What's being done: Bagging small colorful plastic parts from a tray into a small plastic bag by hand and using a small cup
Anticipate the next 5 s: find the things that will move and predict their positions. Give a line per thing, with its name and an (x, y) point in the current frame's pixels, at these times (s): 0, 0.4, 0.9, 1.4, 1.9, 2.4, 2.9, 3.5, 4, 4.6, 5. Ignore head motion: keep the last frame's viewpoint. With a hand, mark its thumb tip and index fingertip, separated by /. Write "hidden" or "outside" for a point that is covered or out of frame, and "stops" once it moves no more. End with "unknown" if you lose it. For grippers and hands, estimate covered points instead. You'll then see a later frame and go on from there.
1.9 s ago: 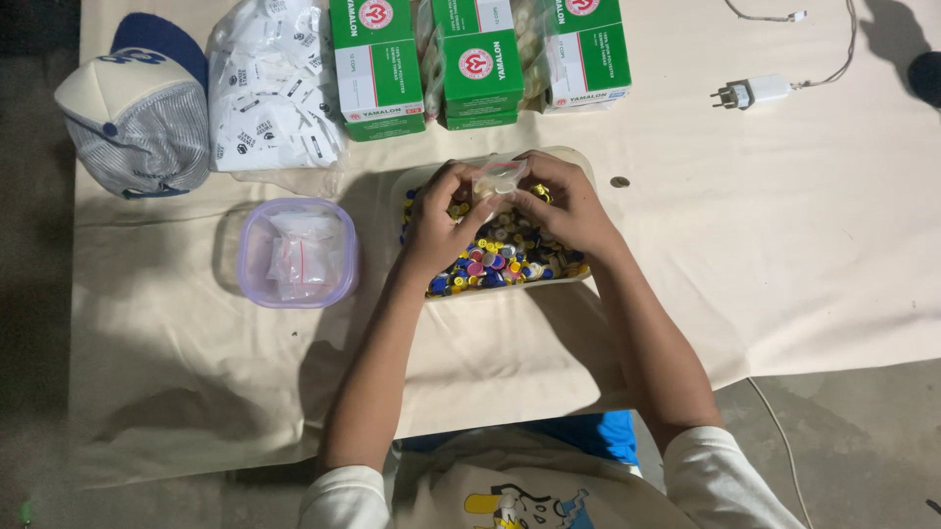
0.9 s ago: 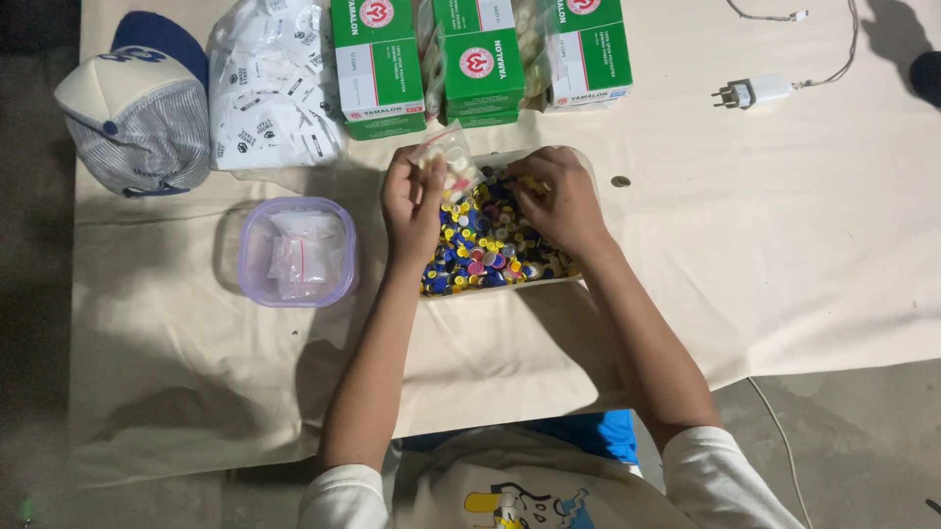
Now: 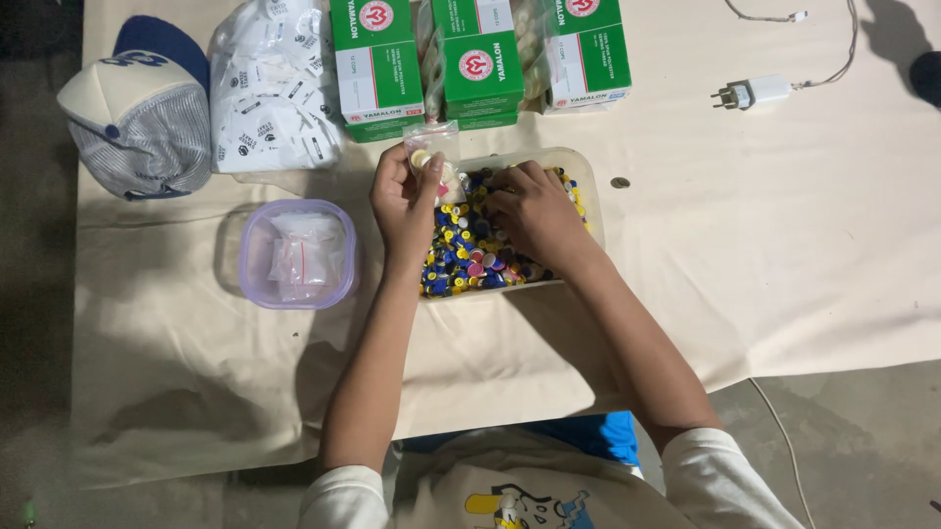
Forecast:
small zip bag of buttons: (437, 162) (454, 168) (487, 184) (435, 162) (438, 162) (434, 169) (455, 182) (480, 193) (470, 209) (484, 183) (488, 184)
pink button: hidden (506, 170) (503, 172) (448, 152) (453, 153) (445, 170) hidden hidden hidden (496, 198) hidden
left hand: (440, 162)/(425, 148) (456, 168)/(445, 150) (492, 191)/(487, 176) (435, 165)/(427, 148) (441, 163)/(429, 147) (469, 172)/(428, 135) (485, 176)/(470, 154) (478, 210)/(486, 166) (508, 209)/(461, 205) (503, 203)/(474, 192) (502, 191)/(491, 189)
right hand: (497, 217)/(496, 208) (512, 173)/(511, 169) (509, 171)/(513, 169) (501, 179)/(498, 180) (487, 234)/(481, 208) (499, 214)/(496, 206) (516, 172)/(514, 162) (498, 189)/(494, 185) (471, 248)/(474, 224) (492, 206)/(510, 208) (497, 204)/(491, 173)

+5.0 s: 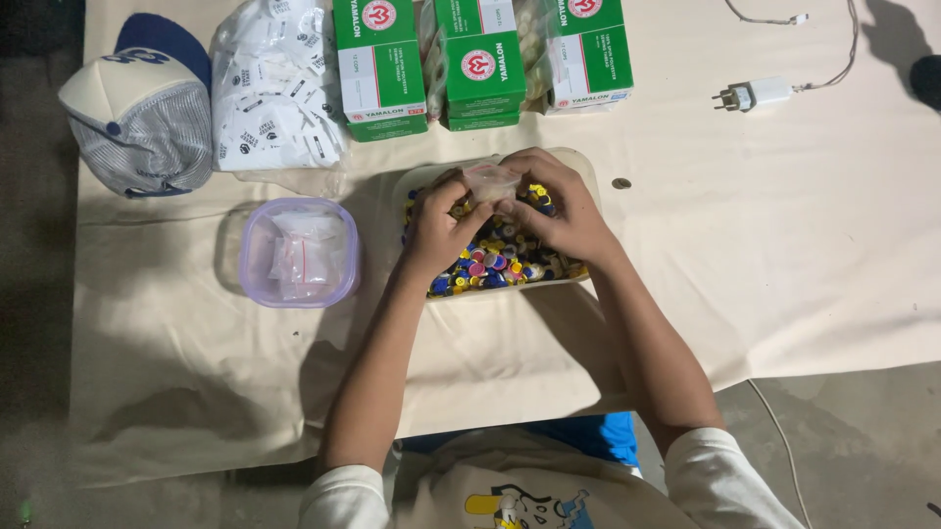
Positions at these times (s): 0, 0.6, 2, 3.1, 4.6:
left hand: (505, 191)/(494, 188) (498, 195)/(474, 197) (490, 198)/(478, 193) (505, 201)/(500, 182) (494, 184)/(498, 171)

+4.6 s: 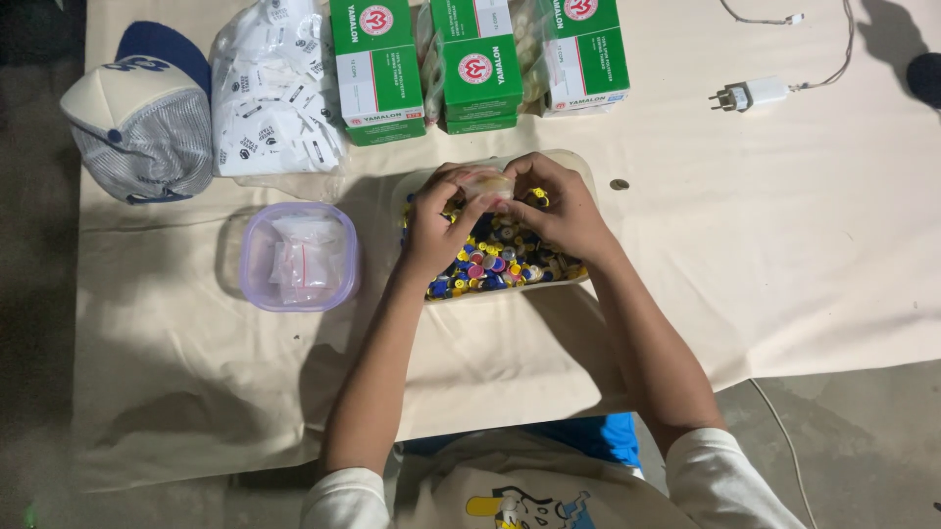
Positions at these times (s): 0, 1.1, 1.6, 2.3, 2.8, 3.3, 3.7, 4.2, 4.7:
small zip bag of buttons: (487, 187) (491, 184) (492, 189) (473, 182) (444, 165) (443, 168) (472, 184) (489, 199) (477, 192)
pink button: hidden hidden (502, 198) (486, 198) (458, 185) (454, 188) (463, 194) (474, 201) (486, 209)
left hand: (491, 186)/(496, 173) (480, 192)/(473, 161) (484, 190)/(476, 180) (481, 189)/(472, 180) (450, 169)/(443, 164) (451, 166)/(439, 153) (481, 182)/(470, 164) (492, 205)/(493, 181) (485, 188)/(478, 183)
right hand: (499, 209)/(504, 181) (494, 202)/(502, 184) (499, 205)/(498, 191) (490, 215)/(493, 185) (495, 229)/(485, 216) (487, 261)/(484, 250) (507, 182)/(510, 172) (504, 186)/(496, 175) (481, 218)/(495, 186)

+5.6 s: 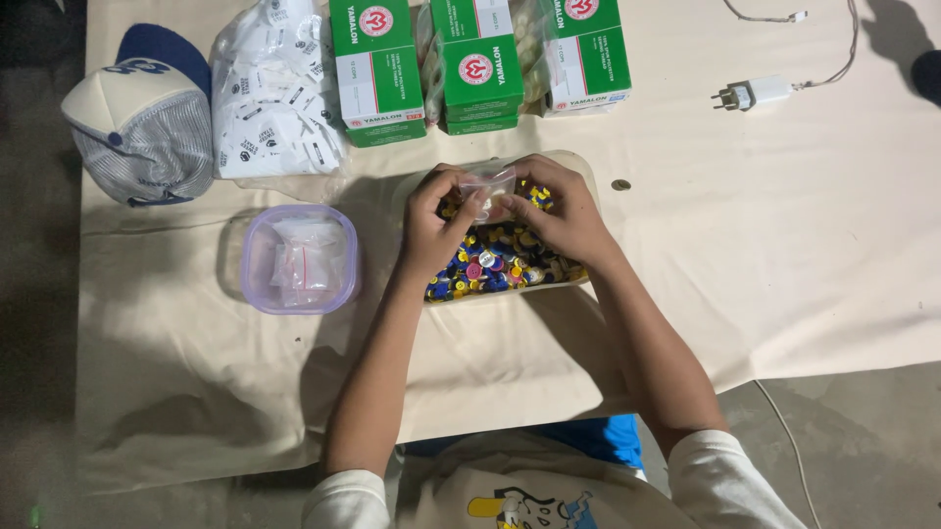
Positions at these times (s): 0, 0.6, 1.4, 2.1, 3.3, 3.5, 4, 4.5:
small zip bag of buttons: (488, 195) (495, 198) (517, 176) (453, 125) (366, 145) stops
pink button: (497, 201) hidden hidden (457, 143) (375, 160) stops
left hand: (485, 188)/(482, 186) (488, 192)/(491, 181) (491, 190)/(487, 172) (496, 212)/(490, 214) (471, 231)/(468, 230) (466, 236)/(462, 234) (469, 232)/(465, 229) (450, 231)/(455, 228)
right hand: (499, 196)/(500, 181) (505, 190)/(504, 185) (542, 157)/(535, 158) (469, 114)/(457, 114) (388, 122)/(371, 129) (380, 133)/(377, 127) (379, 118)/(380, 107) (376, 111)/(370, 101)

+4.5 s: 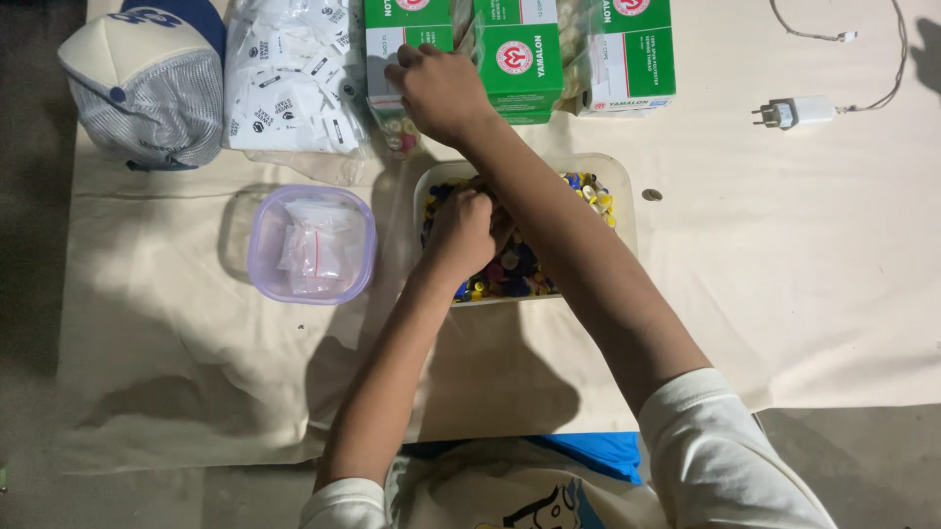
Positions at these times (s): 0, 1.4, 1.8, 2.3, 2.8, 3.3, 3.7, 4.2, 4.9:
empty clear zip bag: hidden hidden (277, 240) (545, 179) (536, 196) (539, 183) (533, 191) (530, 176) (537, 203)
left hand: (472, 226)/(478, 224) (330, 251)/(314, 234) (296, 230)/(277, 234) (534, 192)/(531, 175) (541, 199)/(532, 182) (516, 179)/(517, 151) (515, 176)/(519, 155) (526, 181)/(498, 122) (544, 246)/(537, 161)
right hand: (407, 92)/(401, 80) (572, 229)/(577, 213) (572, 224)/(578, 217) (553, 196)/(555, 153) (560, 208)/(547, 183) (565, 201)/(557, 164) (560, 187)/(560, 160) (563, 186)/(562, 178) (564, 194)/(548, 196)

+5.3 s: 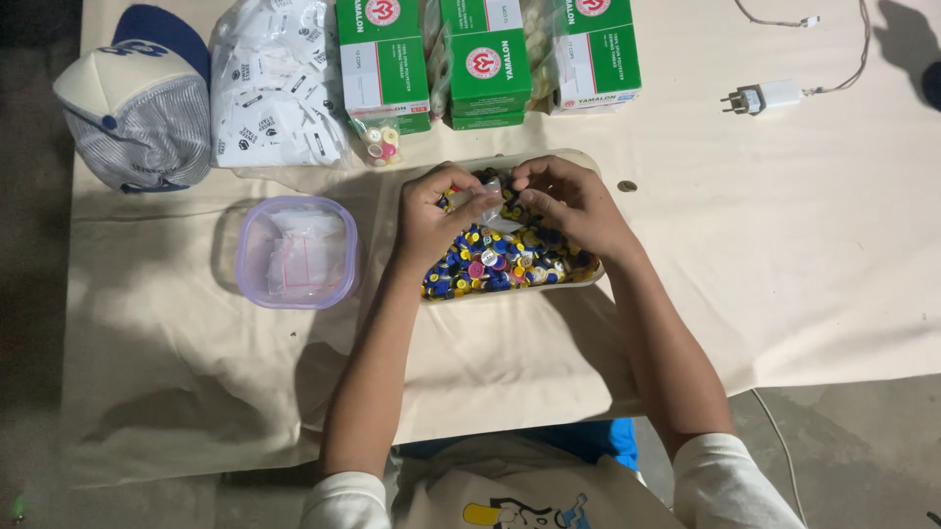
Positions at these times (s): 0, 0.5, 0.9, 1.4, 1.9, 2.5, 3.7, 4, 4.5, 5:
empty clear zip bag: (482, 207) (494, 215) (496, 197) (506, 196) (499, 198) (510, 189) (510, 190) (513, 185) (501, 194) (411, 166)
left hand: (502, 199)/(486, 194) (524, 233)/(498, 203) (521, 230)/(501, 159) (488, 182)/(480, 203) (475, 168)/(475, 175) (522, 220)/(518, 155) (520, 215)/(507, 172) (522, 214)/(507, 162) (514, 216)/(504, 169) (434, 154)/(402, 135)
right hand: (520, 192)/(515, 171) (518, 217)/(506, 203) (522, 203)/(522, 191) (523, 197)/(523, 197) (524, 200)/(527, 201) (524, 193)/(512, 195) (531, 182)/(534, 185) (540, 172)/(542, 182) (524, 195)/(520, 167) (478, 233)/(468, 197)

